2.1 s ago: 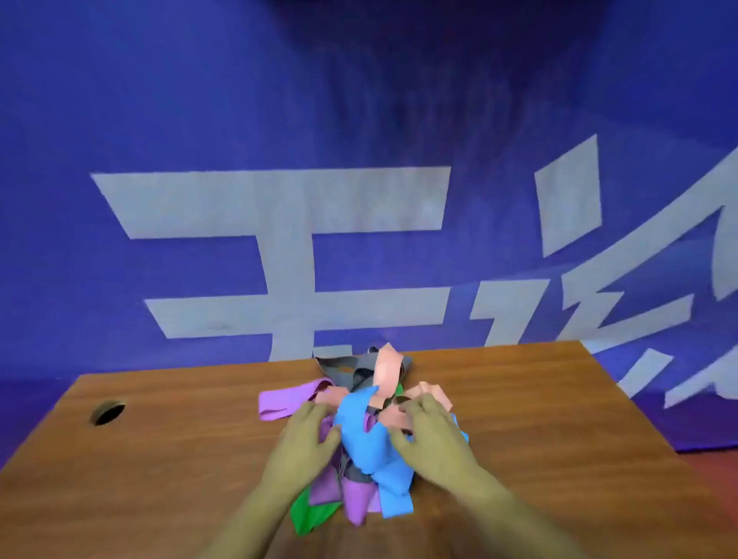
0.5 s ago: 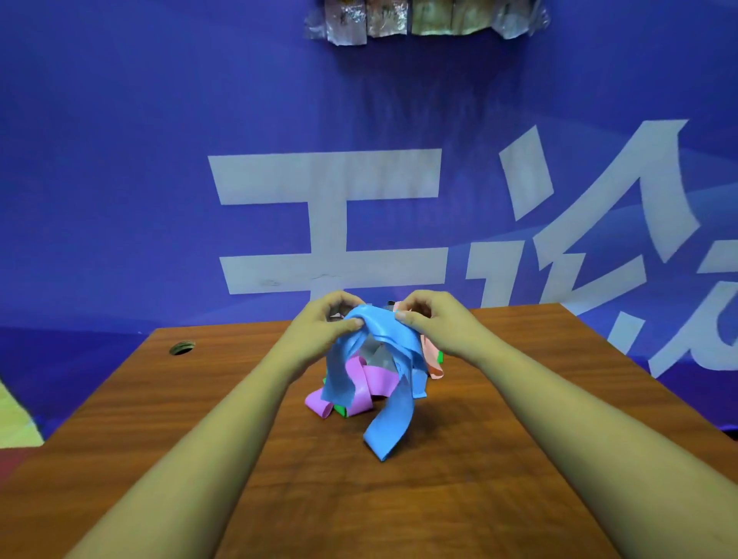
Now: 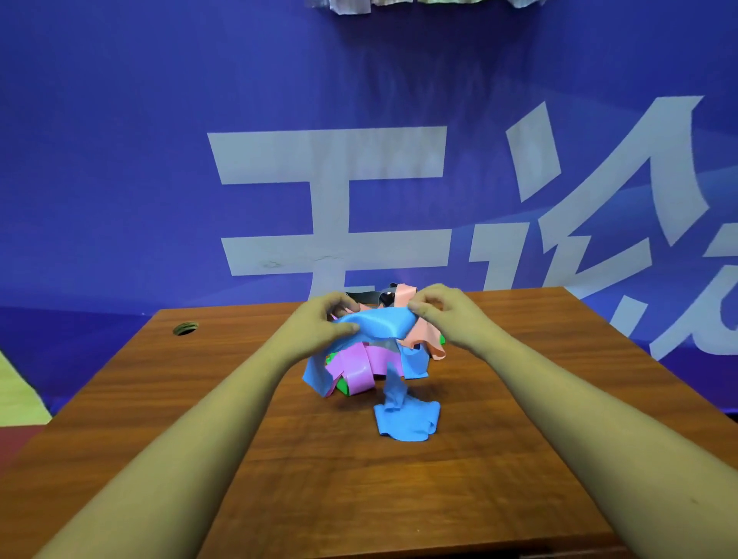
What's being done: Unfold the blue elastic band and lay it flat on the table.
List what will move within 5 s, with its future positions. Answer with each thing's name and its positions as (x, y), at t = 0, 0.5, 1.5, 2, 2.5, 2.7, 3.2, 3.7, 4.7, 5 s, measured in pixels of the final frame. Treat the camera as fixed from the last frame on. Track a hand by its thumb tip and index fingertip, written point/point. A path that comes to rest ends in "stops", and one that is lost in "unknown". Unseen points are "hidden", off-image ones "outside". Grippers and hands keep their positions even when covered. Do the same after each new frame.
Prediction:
blue elastic band: (371, 325) (367, 376) (344, 511) (358, 502) (361, 494) stops
blue elastic band: (406, 415) (406, 415) (406, 415) (406, 415) (401, 412) (401, 410) (390, 371) (376, 374) (372, 373) (375, 325)
left hand: (355, 326)/(360, 315) (349, 377)/(337, 382) (260, 487)/(261, 479) (276, 475)/(280, 468) (382, 420)/(375, 405) (385, 423)/(380, 410) (362, 354)/(368, 348) (356, 332)/(350, 313) (367, 318)/(376, 319) (383, 367)/(389, 359)
right hand: (411, 302)/(414, 315) (418, 351)/(412, 352) (451, 470)/(448, 456) (446, 451)/(446, 433) (427, 426)/(431, 409) (427, 420)/(427, 419) (409, 388)/(416, 387) (377, 337)/(376, 338) (372, 308)/(374, 313) (382, 237)/(382, 242)

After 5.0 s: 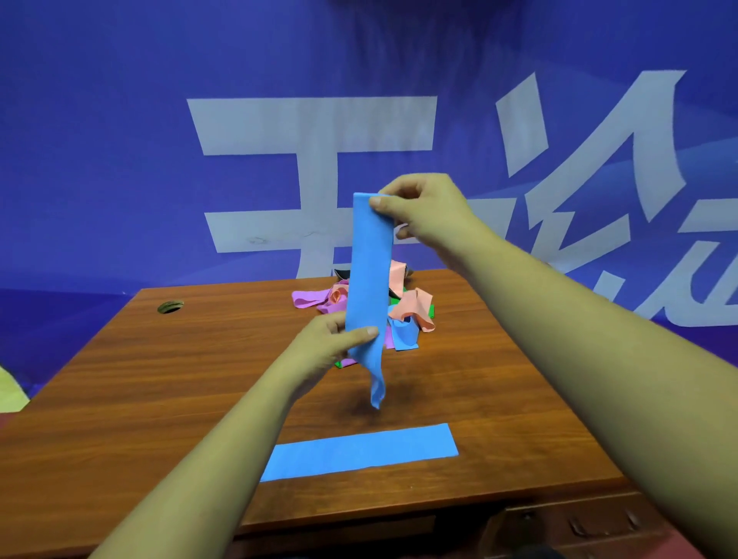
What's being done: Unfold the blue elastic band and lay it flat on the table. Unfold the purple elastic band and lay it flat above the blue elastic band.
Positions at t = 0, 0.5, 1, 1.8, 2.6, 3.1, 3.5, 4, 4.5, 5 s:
blue elastic band: (369, 290) (350, 354) (353, 444) (343, 454) (350, 456) stops
purple elastic band: (338, 347) (338, 347) (338, 347) (338, 347) (341, 336) (331, 316) (314, 314) (336, 341) (348, 346) (350, 338)
left hand: (377, 331)/(382, 324) (289, 392)/(290, 388) (260, 455)/(266, 441) (305, 480)/(310, 430) (322, 359)/(313, 341) (297, 305)/(307, 307) (281, 268)/(287, 270) (313, 264)/(316, 266) (328, 298)/(324, 278) (345, 293)/(339, 280)
right hand: (376, 200)/(376, 206) (429, 299)/(432, 300) (445, 422)/(442, 424) (366, 473)/(362, 423) (354, 348)/(364, 343) (372, 342)/(372, 343) (373, 334)/(370, 331) (357, 295)/(355, 294) (358, 289)/(353, 295) (359, 276)/(359, 283)

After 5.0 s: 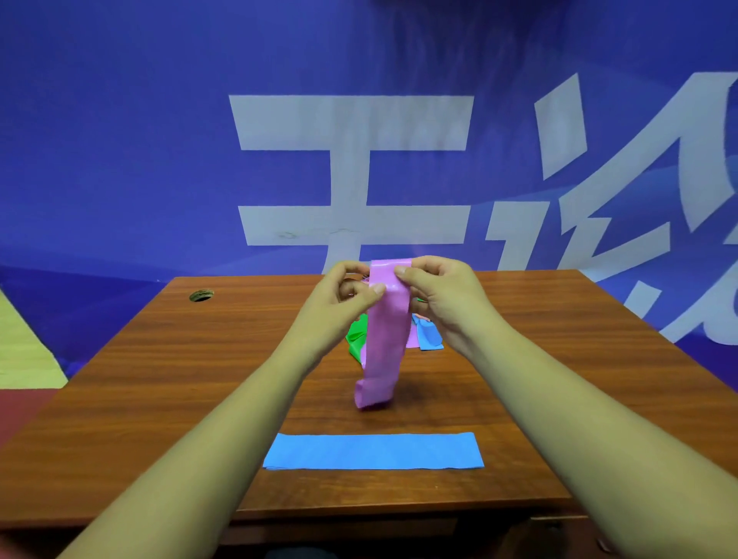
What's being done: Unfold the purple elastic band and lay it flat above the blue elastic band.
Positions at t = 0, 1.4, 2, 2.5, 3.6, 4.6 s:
purple elastic band: (385, 332) (398, 342) (377, 409) (373, 415) stops
purple elastic band: (412, 337) (412, 337) (412, 337) (412, 337) (385, 328) (401, 307)
left hand: (381, 288)/(375, 275) (377, 379)/(376, 380) (298, 402)/(300, 390) (288, 415)/(296, 407) (371, 353)/(363, 345) (372, 287)/(367, 286)
right hand: (395, 271)/(394, 279) (463, 266)/(452, 270) (465, 389)/(463, 390) (463, 406)/(455, 388) (389, 353)/(388, 356) (409, 307)/(406, 310)

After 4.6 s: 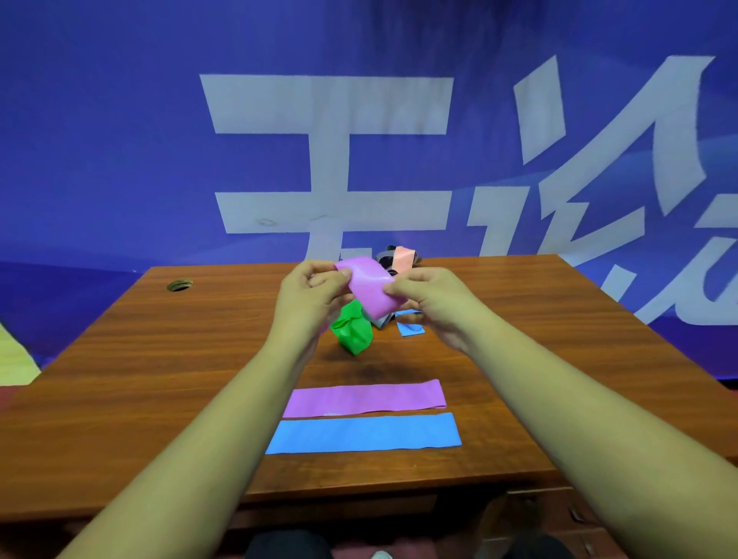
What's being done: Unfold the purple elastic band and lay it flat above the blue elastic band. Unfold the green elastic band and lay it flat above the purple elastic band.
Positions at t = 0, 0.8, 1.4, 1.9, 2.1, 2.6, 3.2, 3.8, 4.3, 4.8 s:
purple elastic band: (370, 286) (372, 305) (359, 332) (354, 374) (356, 387) (350, 399) stops
green elastic band: (353, 327) (353, 327) (353, 327) (353, 327) (353, 327) (353, 327) (353, 327) (348, 315) (339, 284) (358, 311)
left hand: (349, 270)/(343, 269) (379, 334)/(381, 295) (321, 385)/(315, 363) (292, 404)/(290, 382) (294, 406)/(291, 376) (294, 412)/(295, 393) (320, 348)/(325, 346) (342, 324)/(339, 327) (324, 244)/(324, 247) (335, 230)/(331, 245)
right hand: (385, 290)/(383, 292) (383, 273)/(380, 283) (406, 296)/(404, 298) (421, 354)/(430, 361) (427, 368)/(435, 381) (427, 381)/(437, 387) (388, 344)/(388, 342) (365, 333)/(364, 333) (364, 266)/(366, 275) (360, 265)/(352, 268)

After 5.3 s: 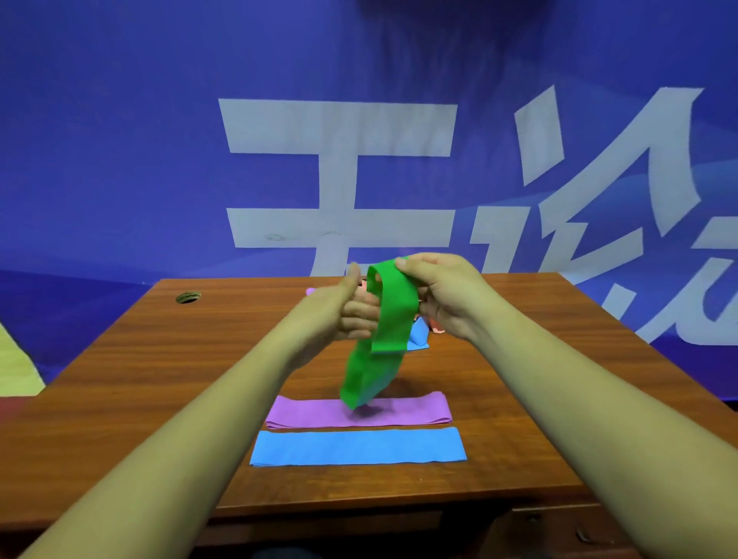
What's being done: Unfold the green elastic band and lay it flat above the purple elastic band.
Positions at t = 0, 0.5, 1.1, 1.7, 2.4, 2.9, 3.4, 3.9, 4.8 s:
green elastic band: (384, 331) (387, 338) (373, 332) (384, 314) (387, 341) (395, 350) (366, 359) (359, 374) (364, 380)
left hand: (369, 265)/(380, 311) (378, 300)/(391, 298) (371, 294)/(376, 292) (387, 316)/(394, 304) (360, 369)/(356, 385) (336, 373)/(326, 379) (291, 356)/(292, 348) (283, 372)/(282, 362) (345, 341)/(347, 340)
right hand: (396, 266)/(390, 271) (423, 277)/(416, 285) (389, 277)/(387, 282) (393, 244)/(394, 252) (440, 275)/(439, 277) (465, 290)/(463, 292) (445, 342)/(444, 342) (434, 369)/(436, 373) (413, 333)/(408, 328)

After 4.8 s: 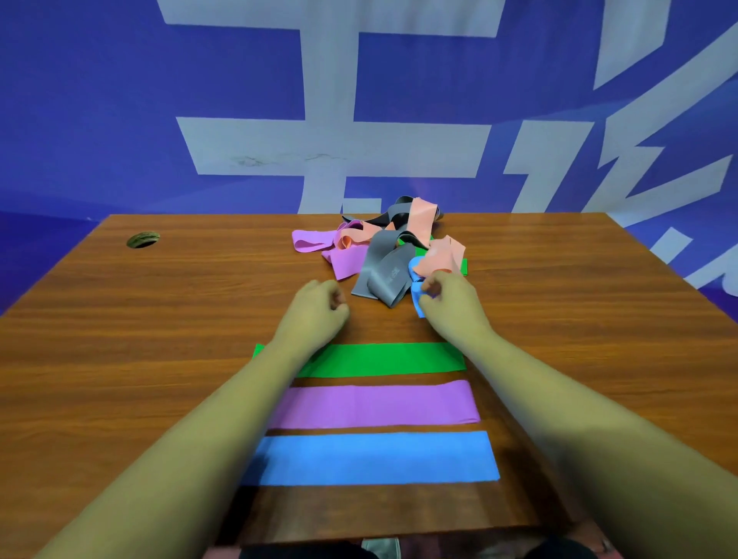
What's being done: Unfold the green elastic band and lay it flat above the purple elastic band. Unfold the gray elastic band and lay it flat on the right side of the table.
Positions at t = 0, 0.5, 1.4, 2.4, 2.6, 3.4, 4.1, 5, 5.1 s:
gray elastic band: (387, 273) (393, 267) (433, 268) (502, 388) (558, 412) (634, 452) (620, 456) (552, 464) (552, 464)
left hand: (341, 307)/(343, 306) (380, 276)/(380, 278) (367, 218)/(360, 257) (541, 426)/(501, 378) (545, 477)/(525, 452) (560, 446)/(570, 435) (580, 485)/(574, 439) (415, 265)/(407, 257) (418, 269)/(408, 258)
right hand: (430, 298)/(424, 290) (398, 292)/(398, 282) (434, 215)/(432, 222) (573, 355)/(566, 327) (651, 364)/(644, 346) outside (660, 484)/(634, 442) (448, 290)/(446, 279) (446, 288)/(443, 283)

